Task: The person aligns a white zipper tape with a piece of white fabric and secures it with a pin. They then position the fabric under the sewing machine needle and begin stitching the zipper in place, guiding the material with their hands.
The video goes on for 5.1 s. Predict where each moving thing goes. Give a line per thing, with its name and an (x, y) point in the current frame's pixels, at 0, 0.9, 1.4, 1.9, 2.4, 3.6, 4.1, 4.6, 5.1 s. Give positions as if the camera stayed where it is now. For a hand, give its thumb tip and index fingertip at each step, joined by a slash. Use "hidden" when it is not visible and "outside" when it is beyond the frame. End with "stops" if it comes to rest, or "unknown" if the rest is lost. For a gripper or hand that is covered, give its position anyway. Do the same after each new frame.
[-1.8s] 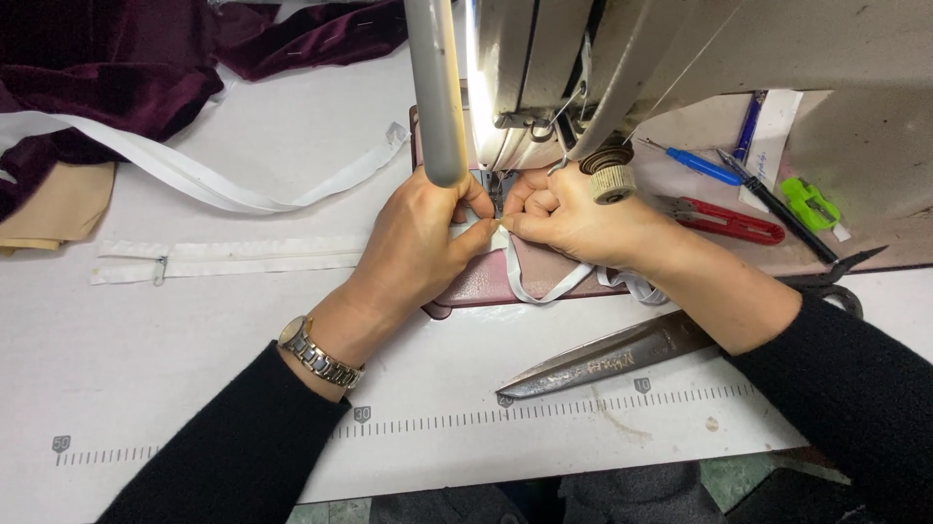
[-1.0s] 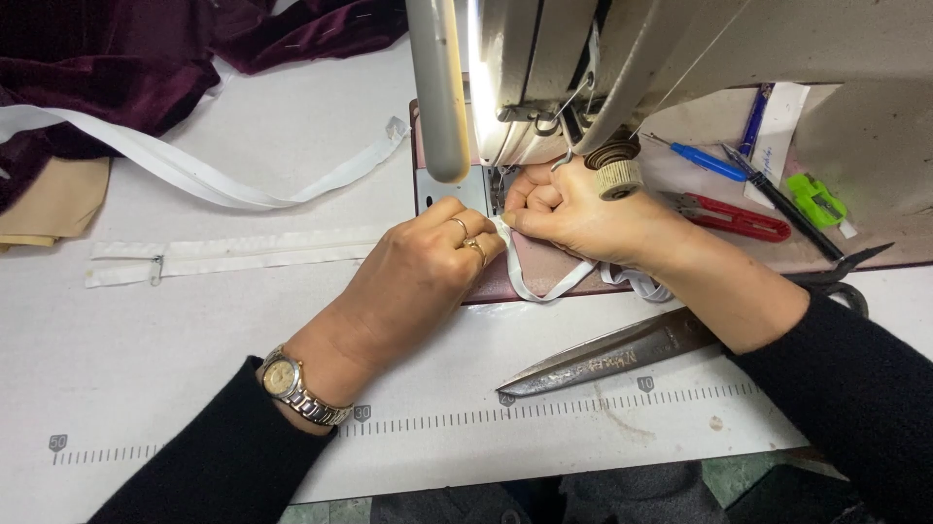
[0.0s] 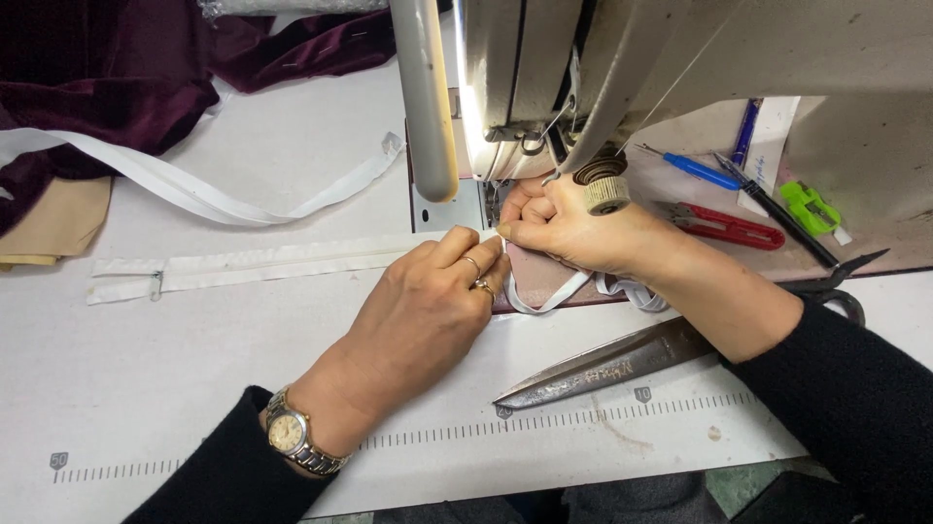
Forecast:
white zipper: (292, 259) (303, 250) (328, 252) (331, 252) (292, 254) (297, 238) stops
narrow white fabric strip: (566, 290) (578, 283) (578, 278) (583, 276) (576, 286) stops
blue seam ripper: (692, 167) (692, 167) (692, 167) (693, 167) (565, 199) (536, 224) stops
left hand: (491, 276)/(503, 267) (472, 282)/(504, 255) (469, 292)/(502, 253) (474, 291)/(504, 256) (481, 279)/(496, 258) (480, 269)/(499, 245) (482, 263)/(501, 237) (478, 265)/(496, 246) (484, 261)/(483, 266)
right hand: (511, 231)/(509, 229) (532, 204)/(533, 219) (768, 170)/(759, 173) (722, 165)/(713, 164) (603, 220)/(618, 234) (553, 226)/(523, 215) stops

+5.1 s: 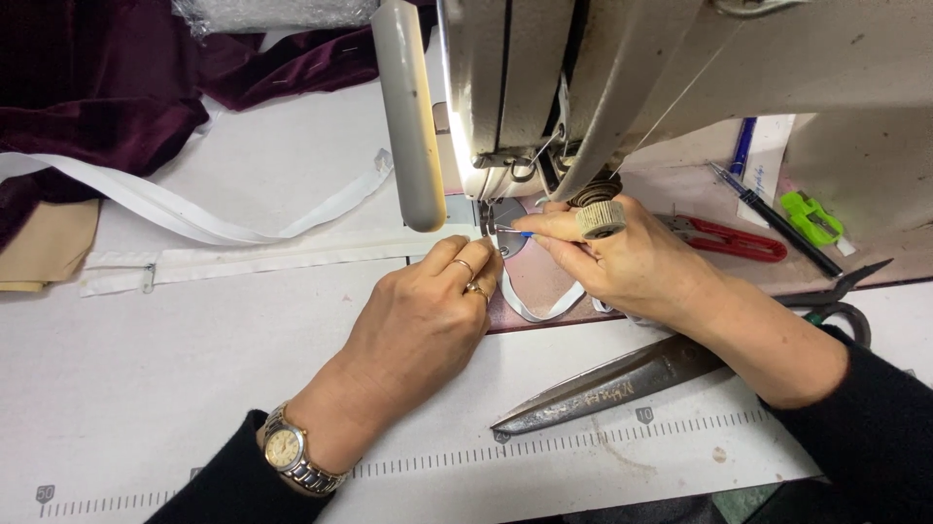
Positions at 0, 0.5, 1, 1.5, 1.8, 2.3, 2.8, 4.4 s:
narrow white fabric strip: (566, 300) (564, 300) (565, 301) (565, 294) (565, 293) (565, 294) (566, 294) (580, 285)
blue seam ripper: (529, 233) (528, 233) (528, 234) (539, 232) (536, 233) (534, 235) (534, 234) (599, 242)
left hand: (477, 278)/(477, 282) (468, 279)/(486, 260) (476, 277)/(488, 263) (471, 280)/(486, 262) (475, 277)/(486, 264) (481, 273)/(483, 269) (482, 272)/(484, 266) (491, 280)/(486, 274)
right hand: (546, 239)/(516, 227) (546, 238)/(513, 225) (547, 239)/(516, 224) (558, 230)/(524, 226) (557, 231)/(521, 226) (549, 234)/(521, 227) (546, 232)/(519, 227) outside

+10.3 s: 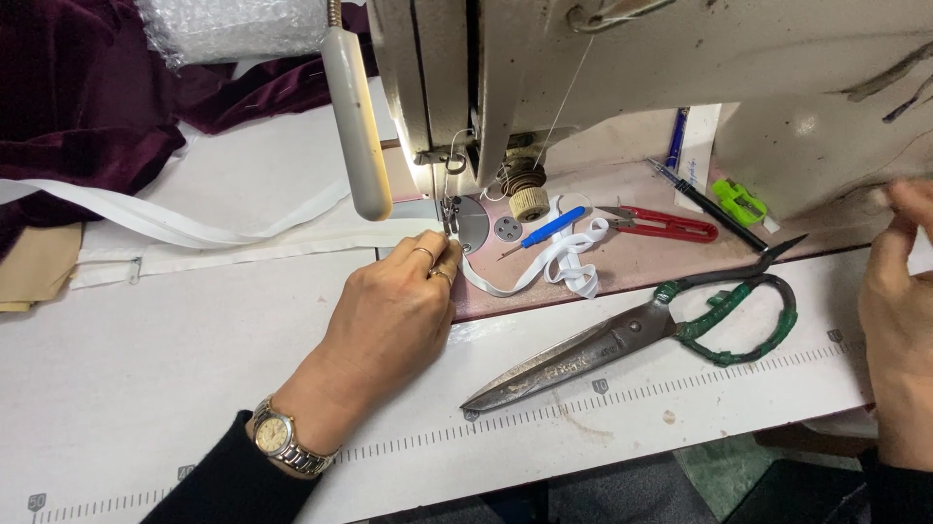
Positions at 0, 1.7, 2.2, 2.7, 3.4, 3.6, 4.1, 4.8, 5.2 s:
blue seam ripper: (547, 230) (547, 230) (547, 230) (547, 230) (542, 229) (518, 213) (510, 223) (508, 222) (500, 226)
left hand: (453, 258)/(436, 274) (451, 264)/(440, 268) (455, 261)/(434, 282) (453, 262)/(439, 275) (446, 291)/(455, 262) (442, 298)/(452, 259) stops
right hand: (905, 212)/(897, 184) (884, 230)/(859, 203) unknown

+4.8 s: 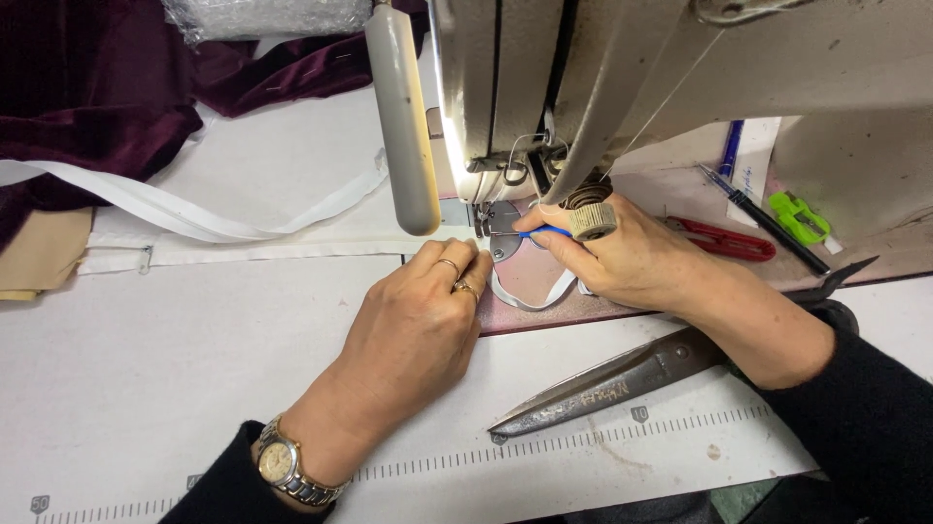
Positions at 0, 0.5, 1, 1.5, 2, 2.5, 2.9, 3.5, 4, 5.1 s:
narrow white fabric strip: (558, 287) (559, 286) (560, 288) (559, 286) (560, 286) (560, 287) (561, 285) (560, 285) (560, 281) (537, 374)
blue seam ripper: (544, 230) (534, 234) (539, 236) (540, 233) (541, 232) (541, 233) (542, 231) (543, 231) (553, 224) (566, 232)
right hand: (543, 233)/(523, 228) (536, 236)/(518, 237) (539, 237)/(523, 235) (540, 235)/(523, 238) (539, 234)/(522, 236) (539, 236)/(524, 237) (540, 235)/(524, 236) (541, 233)/(522, 234) (550, 224)/(532, 222) (508, 347)/(489, 348)

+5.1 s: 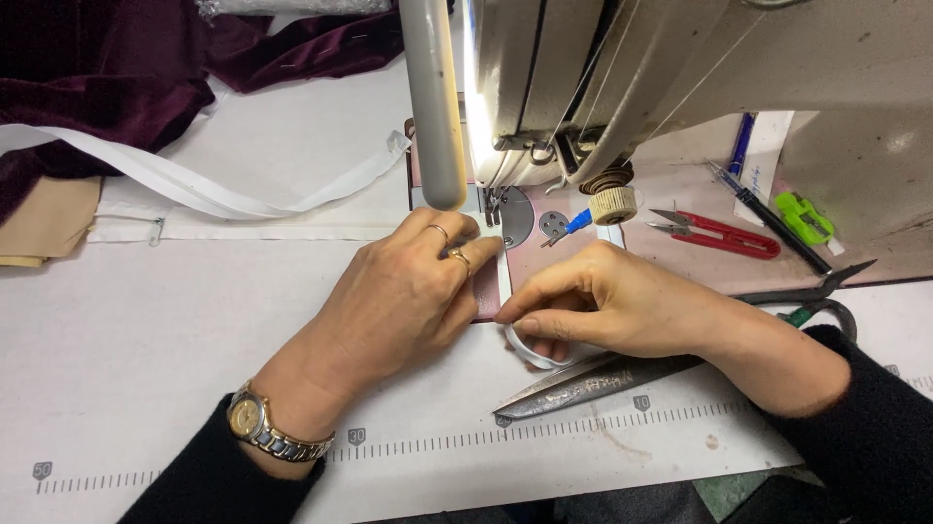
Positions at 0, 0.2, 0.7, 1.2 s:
narrow white fabric strip: (545, 361) (525, 359) (569, 317) (569, 318)
large green-handled tailor's scissors: (663, 371) (663, 371) (679, 351) (691, 357)
left hand: (473, 282)/(494, 239) (485, 297)/(502, 254) (475, 295)/(502, 257) (466, 297)/(506, 261)
right hand: (518, 332)/(498, 334) (536, 349)/(502, 340) (753, 375)/(670, 328) (778, 352)/(712, 326)

